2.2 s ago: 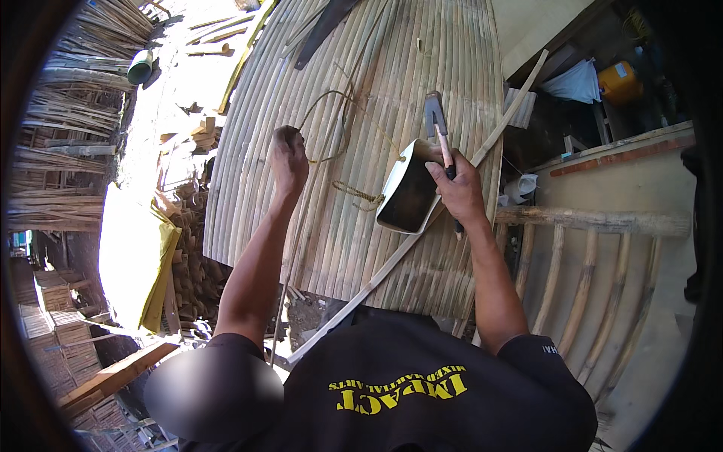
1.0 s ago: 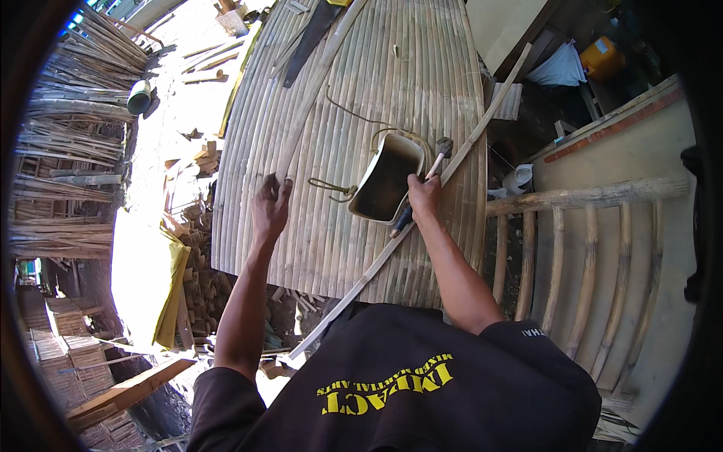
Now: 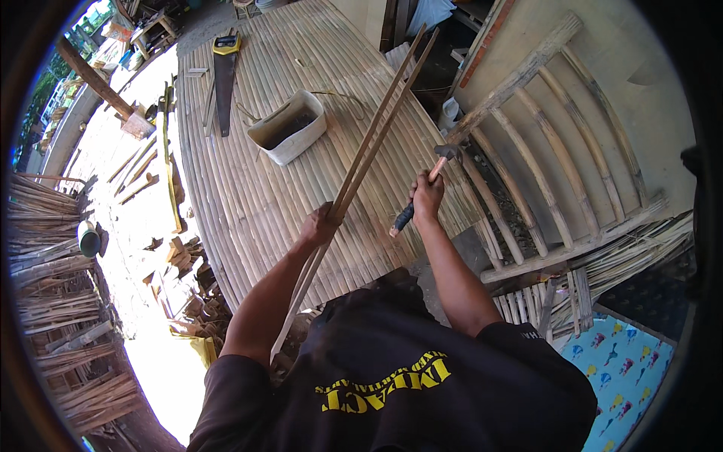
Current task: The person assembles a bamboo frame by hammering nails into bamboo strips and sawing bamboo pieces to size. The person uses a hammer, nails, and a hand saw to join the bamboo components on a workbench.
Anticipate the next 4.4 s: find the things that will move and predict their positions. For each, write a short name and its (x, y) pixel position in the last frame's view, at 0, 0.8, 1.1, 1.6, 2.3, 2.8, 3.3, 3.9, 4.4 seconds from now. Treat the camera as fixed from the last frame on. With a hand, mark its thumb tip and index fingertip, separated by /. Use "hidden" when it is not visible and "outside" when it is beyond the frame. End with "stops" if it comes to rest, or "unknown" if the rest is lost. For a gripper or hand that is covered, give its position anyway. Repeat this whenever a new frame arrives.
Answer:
claw hammer: (424, 186) (373, 216) (386, 216) (406, 197) (393, 160) (388, 176) (386, 169) (389, 177) (388, 160)
long thin bamboo strip: (345, 203) (321, 198) (322, 201) (332, 198) (332, 191) (346, 193) (345, 204) (339, 211) (345, 211)
long thin bamboo strip: (339, 194) (313, 182) (312, 184) (321, 178) (321, 178) (336, 184) (336, 193) (334, 203) (314, 187)
left hand: (338, 218)/(334, 208) (243, 231)/(238, 235) (256, 220)/(253, 215) (322, 216)/(318, 197) (297, 216)/(295, 203) (323, 212)/(310, 190) (311, 206)/(310, 195) (333, 219)/(320, 200) (343, 214)/(333, 202)
right hand: (420, 172)/(422, 173) (363, 205)/(369, 207) (374, 207)/(380, 209) (394, 189)/(397, 180) (388, 164)/(385, 152) (384, 176)/(377, 165) (379, 175)/(376, 163) (382, 184)/(379, 171) (379, 165)/(375, 153)

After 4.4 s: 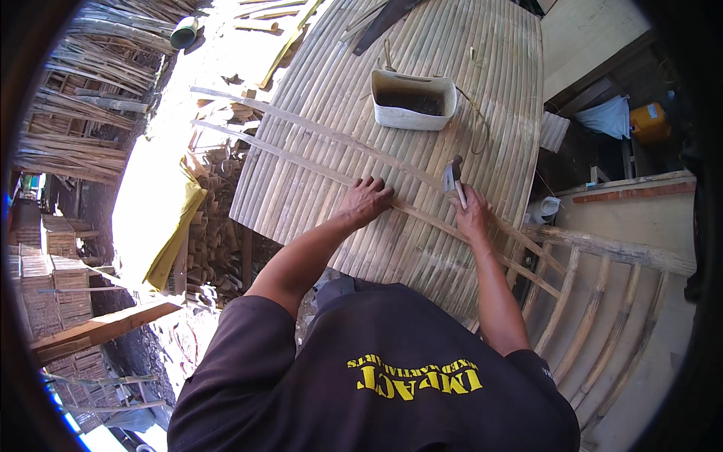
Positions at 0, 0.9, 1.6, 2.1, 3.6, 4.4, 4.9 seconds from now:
claw hammer: (464, 203) (457, 206) (406, 239) (334, 250) (414, 247) (395, 206) (392, 194)
long thin bamboo strip: (393, 205) (386, 205) (344, 213) (316, 237) (378, 213) (319, 195) (319, 195)
long thin bamboo strip: (390, 162) (370, 180) stops
left hand: (388, 207)/(390, 190) (421, 117)/(416, 117) (355, 239)/(360, 233) (289, 243)/(295, 240) (357, 211)/(361, 207) (325, 172)/(329, 167) (378, 67)/(380, 62)
right hand: (453, 200)/(460, 187) (448, 206)/(453, 194) (393, 242)/(399, 235) (322, 253)/(329, 242) (400, 241)/(409, 232) (372, 200)/(378, 189) (362, 164)/(367, 162)

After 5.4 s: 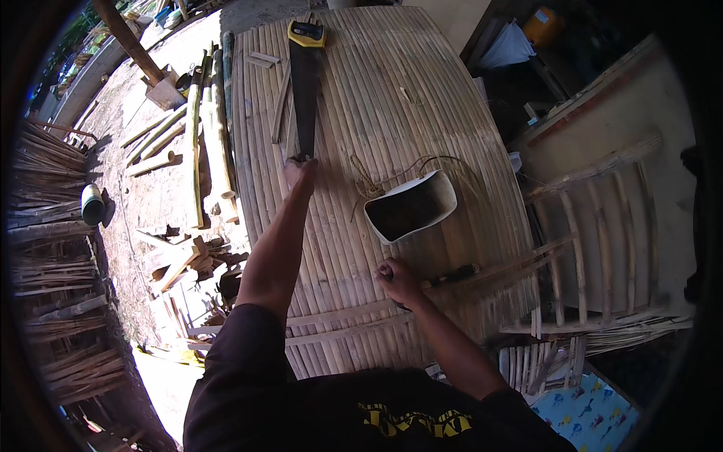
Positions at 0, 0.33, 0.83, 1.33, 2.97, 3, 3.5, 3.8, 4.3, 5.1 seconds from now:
claw hammer: (424, 282) (425, 274) (411, 262) stops
hand saw with yellow handle: (305, 85) (296, 85) (508, 209) (578, 307) (542, 312) (542, 312) (547, 316) (549, 316) (545, 318) (569, 303)
short bamboo offcut: (537, 322) (537, 322) (537, 322) (537, 322) (536, 312) (535, 311) (527, 312) (520, 309) (520, 315) (522, 308)
left hand: (315, 157)/(303, 158) (287, 134)/(277, 125) (476, 317)/(473, 284) (587, 316)/(586, 306) (529, 303)/(523, 305) (529, 302)/(523, 305) (524, 304)/(516, 307) stops
right hand: (377, 275)/(382, 271) (394, 265)/(396, 263) (537, 269)/(559, 248) (568, 329)/(579, 323) (575, 299)/(576, 295) (576, 298)/(577, 293) (566, 308)/(566, 303) (572, 305)/(571, 301) (563, 311)/(561, 306) (592, 294)/(588, 293)

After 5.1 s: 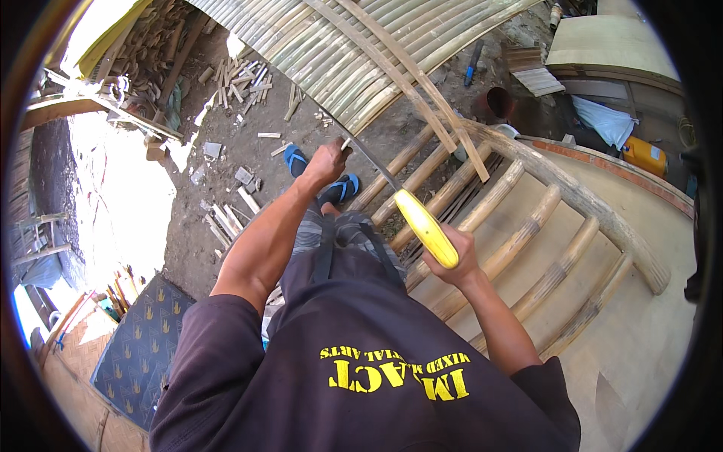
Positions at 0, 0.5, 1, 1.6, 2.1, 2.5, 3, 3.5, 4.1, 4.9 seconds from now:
claw hammer: outside outside outside outside outside outside outside (292, 10) outside (268, 33)
hand saw with yellow handle: (384, 172) (365, 155) (355, 147) (337, 129) (234, 32) outside outside stops
long thin bamboo strip: (378, 56) (378, 56) (378, 56) (378, 56) (378, 56) (378, 56) (378, 56) outside outside outside
long thin bamboo strip: (401, 54) (401, 54) (401, 54) (401, 54) (401, 54) (401, 54) (401, 54) outside outside outside
short bamboo offcut: (343, 146) (346, 144) (348, 144) (328, 147) (200, 128) hidden hidden hidden hidden hidden
left hand: (348, 151)/(343, 148) (344, 154)/(342, 148) (348, 151)/(341, 148) (333, 153)/(325, 151) (210, 144)/(201, 126) (169, 75)/(170, 69) outside outside unknown
right hand: (423, 239)/(421, 225) (406, 216)/(406, 205) (399, 204)/(401, 196) (371, 179)/(377, 172) (295, 87)/(297, 78) outside outside (266, 12)/(281, 3) outside (261, 1)/(270, 10)

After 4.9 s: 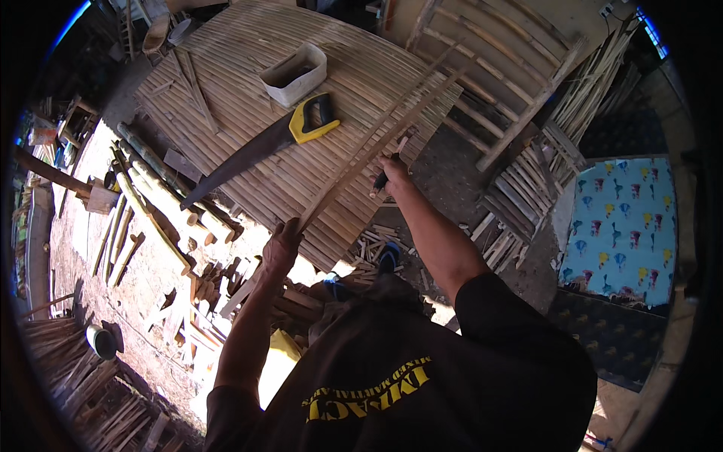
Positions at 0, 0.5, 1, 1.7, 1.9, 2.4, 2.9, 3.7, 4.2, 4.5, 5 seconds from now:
claw hammer: (392, 162) (403, 172) (361, 133) (360, 135) (368, 139) (359, 201) (400, 234) (387, 246) (358, 257) (348, 272) (349, 295)
long thin bamboo strip: (378, 147) (376, 139) (354, 180) (354, 180) (354, 180) (351, 176) (355, 162) (396, 166) (384, 185) (384, 172) (391, 169)
long thin bamboo strip: (371, 133) (365, 123) (338, 108) stops
left hand: (302, 236)/(297, 220) (296, 208)/(295, 195) (288, 97)/(290, 89) (282, 77)/(283, 76) (258, 149)/(261, 146) (265, 235)/(266, 232) (263, 239)/(261, 237) (331, 262)/(332, 257) (367, 233)/(379, 235) (363, 227)/(371, 234) (384, 242)/(388, 242)
right hand: (378, 153)/(380, 152) (389, 173)/(393, 170) (349, 131)/(354, 134) (346, 128)/(351, 134) (350, 137)/(357, 144) (341, 200)/(345, 206) (389, 223)/(391, 231) (381, 230)/(380, 234) (376, 242)/(368, 242) (354, 261)/(349, 259) (348, 285)/(347, 285)

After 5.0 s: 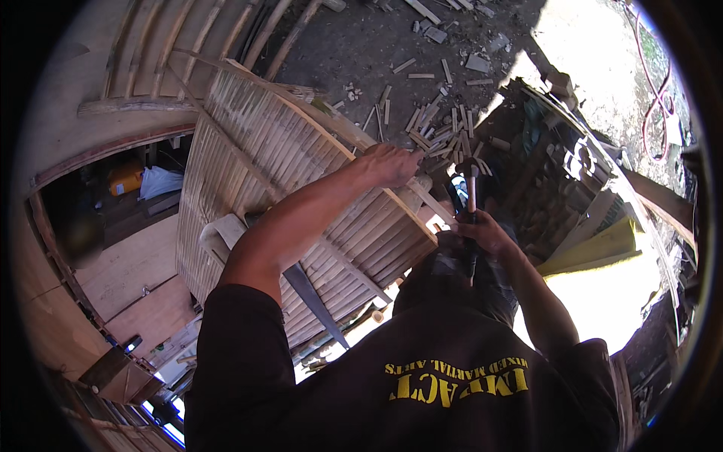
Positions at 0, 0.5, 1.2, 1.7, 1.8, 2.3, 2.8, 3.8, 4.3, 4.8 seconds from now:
claw hammer: (471, 215) (457, 218) (444, 229) (454, 221) (472, 222) (488, 236) (481, 244) (482, 256) (496, 247) (491, 245)
long thin bamboo strip: (328, 136) (331, 137) (340, 152) stops
left hand: (411, 168)/(413, 157) (395, 168)/(393, 165) (395, 199)/(402, 193) (417, 215)/(419, 207) (420, 214)/(420, 207) (419, 216)/(416, 209) (415, 212)/(416, 207) (420, 222)/(418, 209) (409, 223)/(413, 212) (410, 222)/(412, 211)
right hand: (454, 226)/(456, 223) (440, 224)/(441, 223) (428, 239)/(429, 232) (443, 229)/(447, 220) (465, 212)/(471, 197) (486, 223)/(483, 209) (478, 235)/(475, 231) (483, 232)/(480, 201) (494, 243)/(493, 213) (487, 240)/(489, 207)

